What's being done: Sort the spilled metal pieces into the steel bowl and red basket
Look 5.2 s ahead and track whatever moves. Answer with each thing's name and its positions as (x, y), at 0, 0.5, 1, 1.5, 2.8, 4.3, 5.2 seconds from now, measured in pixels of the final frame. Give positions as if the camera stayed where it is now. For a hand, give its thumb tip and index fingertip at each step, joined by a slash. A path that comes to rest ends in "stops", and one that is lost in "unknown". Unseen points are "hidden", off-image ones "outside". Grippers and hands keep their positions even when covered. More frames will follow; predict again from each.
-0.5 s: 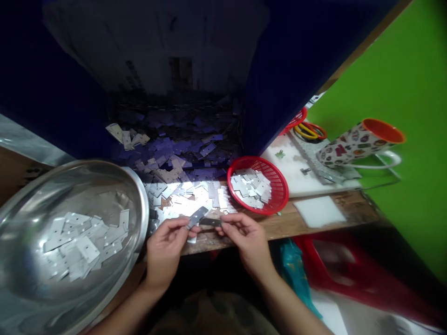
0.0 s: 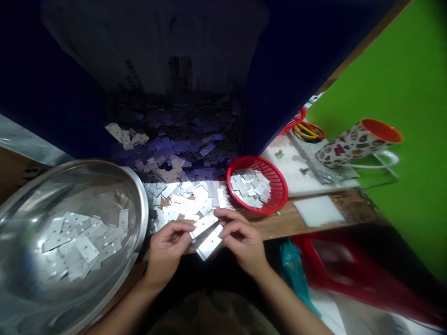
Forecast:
flat rectangular metal plate: (203, 224) (257, 189) hidden hidden hidden hidden hidden
flat rectangular metal plate: (210, 243) (258, 197) hidden hidden hidden hidden hidden
flat rectangular metal plate: hidden (168, 235) (171, 232) (178, 227) (187, 226) (207, 216) hidden
flat rectangular metal plate: hidden (192, 227) (192, 229) (199, 232) (199, 224) (209, 226) (263, 193)
left hand: (188, 231)/(191, 230) (193, 250)/(201, 242) (176, 240)/(176, 223) (179, 235)/(182, 230) (166, 208)/(193, 198) (194, 221)/(201, 218) (195, 221)/(188, 222)
right hand: (221, 231)/(221, 237) (271, 201)/(267, 199) (194, 233)/(196, 219) (199, 231)/(198, 221) (214, 239)/(207, 224) (217, 214)/(212, 213) (202, 205)/(193, 199)

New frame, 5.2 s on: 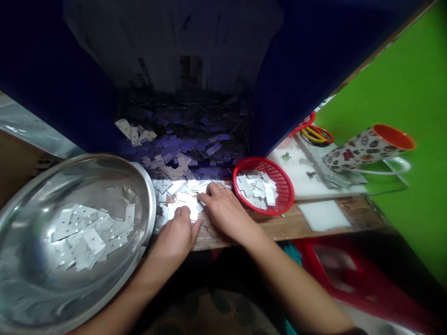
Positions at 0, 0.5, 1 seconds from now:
flat rectangular metal plate: (192, 210) (193, 210) (201, 214)
flat rectangular metal plate: hidden (204, 206) (213, 217)
right hand: (208, 203)/(199, 197) (211, 206)/(205, 197) (218, 217)/(222, 202)

